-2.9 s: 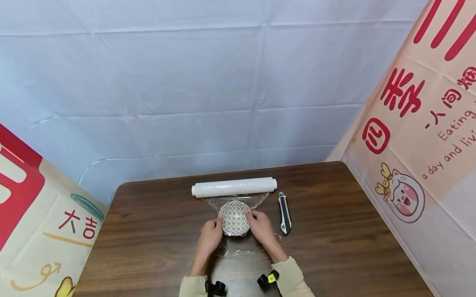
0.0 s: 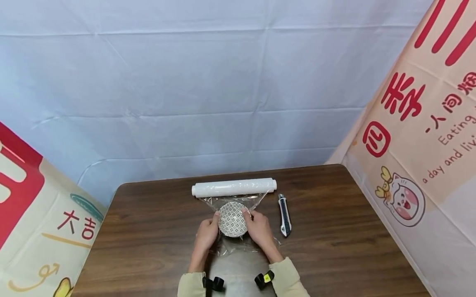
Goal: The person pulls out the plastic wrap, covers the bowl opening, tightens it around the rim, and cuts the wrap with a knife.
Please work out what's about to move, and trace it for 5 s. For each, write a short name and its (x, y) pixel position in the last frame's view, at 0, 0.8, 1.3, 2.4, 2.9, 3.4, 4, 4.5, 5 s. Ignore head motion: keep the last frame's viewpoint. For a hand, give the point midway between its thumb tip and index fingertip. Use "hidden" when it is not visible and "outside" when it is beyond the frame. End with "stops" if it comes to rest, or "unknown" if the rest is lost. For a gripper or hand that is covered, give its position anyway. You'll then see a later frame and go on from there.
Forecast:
left hand: (222, 220) (214, 243) (210, 245) (214, 227) (212, 219) (215, 226) (223, 217) stops
right hand: (251, 214) (273, 236) (274, 235) (265, 215) (269, 212) (261, 218) (252, 213) stops

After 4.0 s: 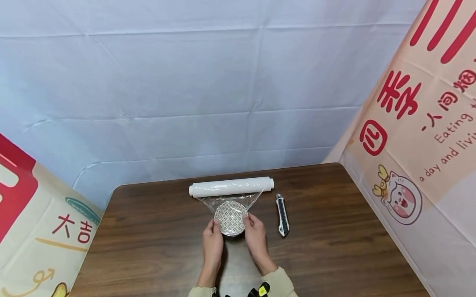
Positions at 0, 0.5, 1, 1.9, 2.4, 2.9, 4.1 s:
left hand: (221, 218) (222, 215) (222, 214) (226, 220) (226, 220) (230, 224) (227, 219)

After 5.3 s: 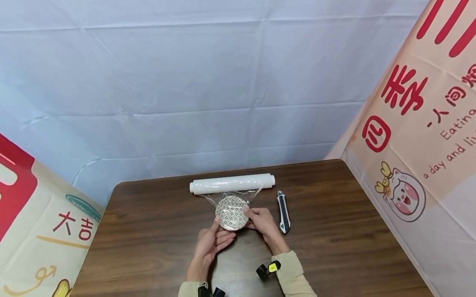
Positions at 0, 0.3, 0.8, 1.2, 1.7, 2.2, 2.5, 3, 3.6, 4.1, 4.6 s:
patterned bowl: (232, 213) (232, 213) (233, 213) (233, 213) (233, 213) (232, 213) (233, 213) (233, 214) (233, 214) (234, 218) (234, 223)
utility knife: (283, 211) (283, 211) (283, 211) (283, 211) (282, 208) (286, 199) (284, 194) (280, 181) (276, 180) (276, 177) (276, 176)
left hand: (229, 221) (226, 221) (226, 219) (223, 217) (224, 217) (225, 218) (225, 217) (225, 217) (231, 218) (233, 224) (234, 231)
right hand: (248, 211) (249, 212) (276, 194) (288, 201) (287, 208) (289, 203) (289, 195) (279, 183) (276, 183) (274, 180) (275, 179)

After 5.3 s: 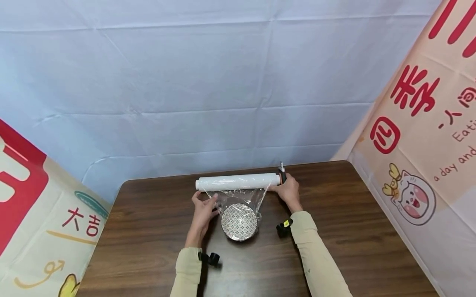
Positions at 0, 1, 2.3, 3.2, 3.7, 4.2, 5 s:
utility knife: (283, 176) (292, 182) (280, 185) (280, 186) (288, 178) (272, 178) (260, 178)
left hand: (214, 193) (215, 183) (212, 184) stops
right hand: (279, 182) (285, 184) (275, 186) (277, 189) (289, 175) (276, 174) (266, 175)

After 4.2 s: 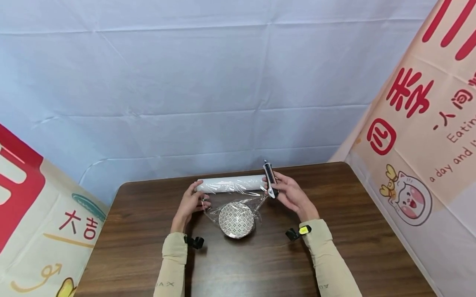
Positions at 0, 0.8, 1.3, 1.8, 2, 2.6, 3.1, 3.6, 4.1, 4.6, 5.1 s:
utility knife: (271, 180) (259, 180) (255, 181) (243, 183) (235, 185) (229, 188) (221, 190) (216, 190) (212, 188) stops
left hand: (208, 185) (207, 186) (206, 187) (207, 189) (208, 189) (208, 191) (209, 193) stops
right hand: (275, 176) (264, 177) (260, 178) (249, 184) (245, 187) (240, 190) (233, 190) (225, 191) stops

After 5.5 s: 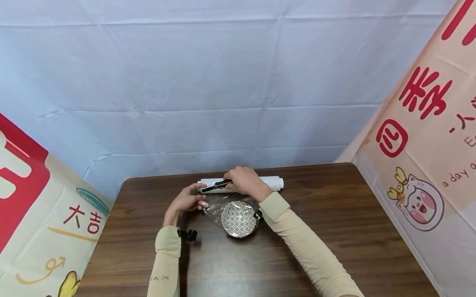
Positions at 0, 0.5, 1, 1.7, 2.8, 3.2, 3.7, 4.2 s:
utility knife: (219, 185) (220, 184) (225, 183) (234, 184) (239, 177) (236, 181) (237, 180) (251, 179)
left hand: (211, 190) (211, 191) (211, 191) (211, 190) (222, 183) stops
right hand: (230, 186) (231, 185) (235, 185) (246, 183) (250, 178) (245, 182) (247, 182) (262, 181)

